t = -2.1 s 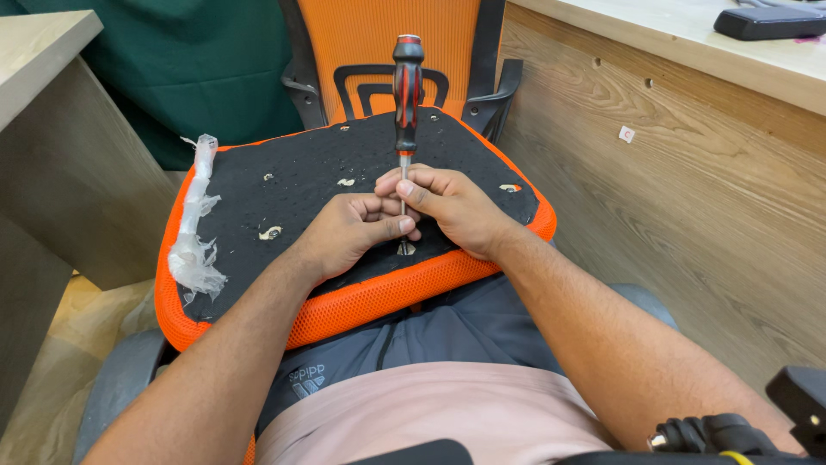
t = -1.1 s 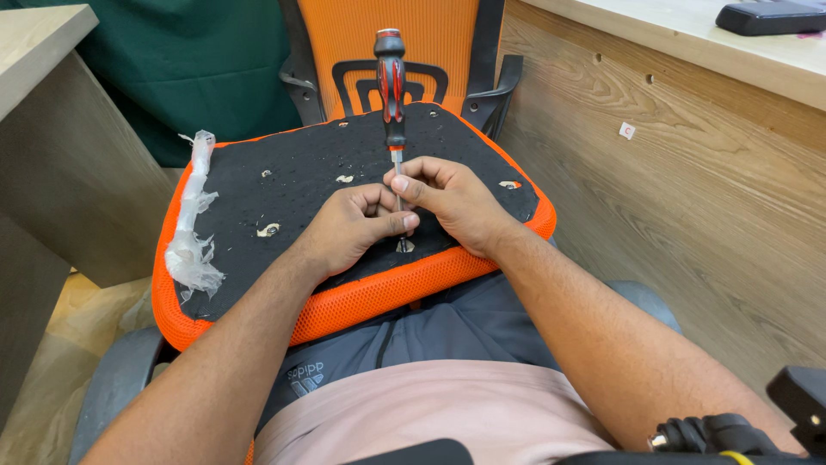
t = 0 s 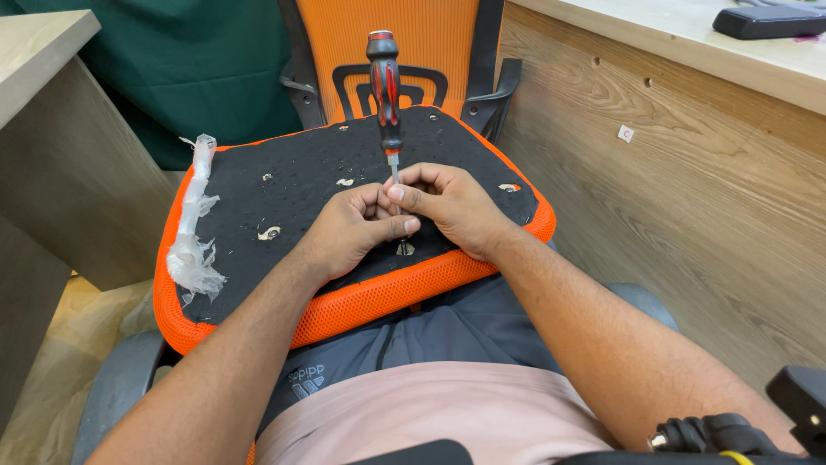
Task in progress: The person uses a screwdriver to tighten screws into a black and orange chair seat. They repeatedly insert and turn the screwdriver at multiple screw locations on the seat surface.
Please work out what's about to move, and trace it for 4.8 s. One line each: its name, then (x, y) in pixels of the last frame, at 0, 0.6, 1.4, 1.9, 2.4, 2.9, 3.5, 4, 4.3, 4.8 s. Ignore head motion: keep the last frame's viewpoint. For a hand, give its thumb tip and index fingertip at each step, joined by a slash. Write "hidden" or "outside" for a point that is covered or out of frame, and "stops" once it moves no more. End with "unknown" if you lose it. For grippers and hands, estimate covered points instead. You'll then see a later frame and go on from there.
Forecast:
black and red screwdriver: (390, 133) (408, 132) (399, 133) (407, 132) (399, 132) (401, 131) (399, 130) (397, 128) (399, 129) (389, 131)
left hand: (415, 222)/(408, 216) (406, 212)/(413, 204) (416, 230)/(404, 234) (412, 229)/(420, 225) (410, 221)/(406, 219) (409, 214)/(405, 214) (412, 216)/(413, 205) stops

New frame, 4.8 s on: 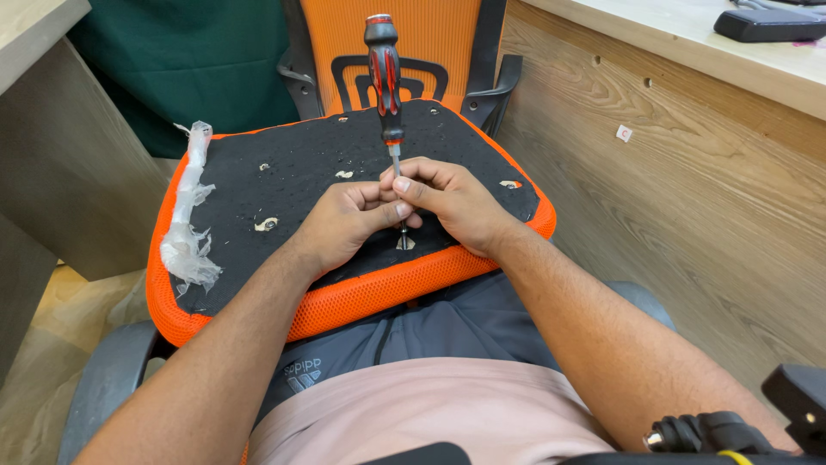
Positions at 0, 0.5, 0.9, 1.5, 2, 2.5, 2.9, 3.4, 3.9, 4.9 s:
black and red screwdriver: (391, 124) (410, 123) (408, 122) (410, 123) (402, 124) (388, 129) (385, 128) (393, 125) stops
right hand: (399, 180)/(381, 183) (399, 176)/(387, 182) (399, 178)/(383, 183) (402, 178)/(385, 185) (394, 183)/(374, 175) (391, 191)/(372, 188) (390, 194)/(376, 190) (394, 192)/(381, 193) stops

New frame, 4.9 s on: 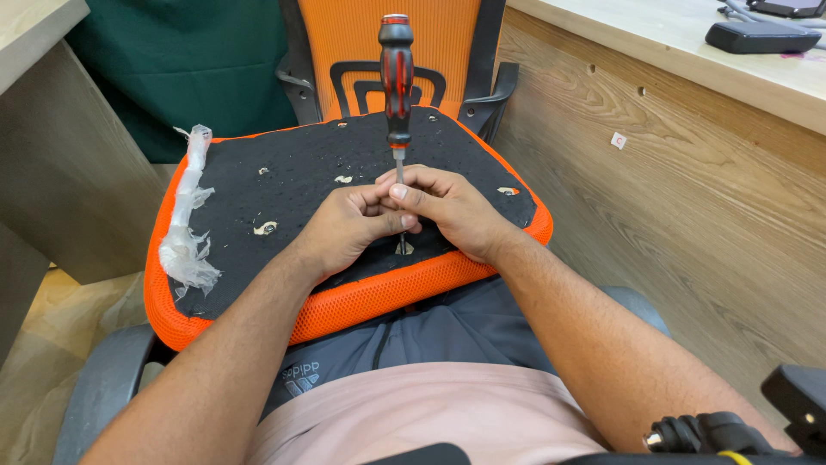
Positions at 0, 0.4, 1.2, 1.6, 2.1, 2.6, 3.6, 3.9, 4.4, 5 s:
black and red screwdriver: (398, 127) (392, 126) (400, 123) (394, 125) (388, 125) (434, 128) (385, 182) (378, 188) (359, 205) (330, 222)
small dark metal screw: (403, 240) (403, 238) (405, 238) (405, 239) (405, 236) (406, 241) (399, 232) (401, 224) (370, 181) (364, 192)
left hand: (410, 219)/(418, 202) (403, 212)/(415, 204) (410, 216)/(418, 198) (412, 217)/(420, 207) (407, 215)/(418, 206) (415, 233)/(414, 228) (417, 250)/(398, 247) (425, 245)/(393, 249) (386, 183)/(385, 200) (375, 200)/(361, 217)
right hand: (398, 189)/(379, 190) (399, 187)/(380, 189) (402, 181)/(380, 191) (398, 188)/(377, 191) (399, 186)/(380, 187) (417, 165)/(406, 180) (414, 186)/(423, 202) (411, 198)/(421, 201) (397, 219)/(398, 212) (389, 228)/(392, 219)

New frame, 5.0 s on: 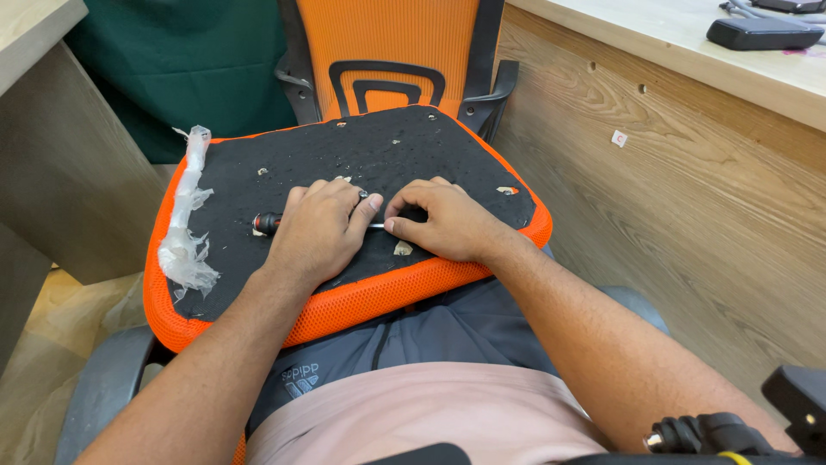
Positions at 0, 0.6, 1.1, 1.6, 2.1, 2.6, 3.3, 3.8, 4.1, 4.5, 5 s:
black and red screwdriver: (329, 225) (322, 227) (315, 215) (293, 210) (317, 211) (348, 210) (377, 221) (383, 204) (393, 162) (407, 128) (400, 140)
black and orange chair seat: (347, 211) (347, 211) (347, 211) (352, 210) (381, 207) (408, 212) (425, 215) stops
small dark metal screw: (363, 195) (382, 220) (398, 243) (387, 214) (385, 215) (401, 198) hidden hidden hidden hidden hidden
left hand: (374, 202)/(360, 220) (397, 232)/(388, 228) (345, 209)/(343, 199) (308, 219)/(287, 210) (332, 218)/(309, 210) (360, 221)/(341, 213) (339, 200)/(351, 196) (315, 191)/(332, 195) (339, 229)/(344, 213) (344, 216)/(351, 214) (343, 217)/(344, 213)
right hand: (388, 230)/(391, 222) (391, 226)/(392, 217) (398, 227)/(398, 229) (390, 221)/(393, 216) (394, 221)/(398, 216) (409, 201)/(411, 196) (394, 219)/(392, 213) (401, 205)/(402, 202) (412, 175)/(413, 172) (405, 150)/(401, 150) (399, 161)/(395, 157)

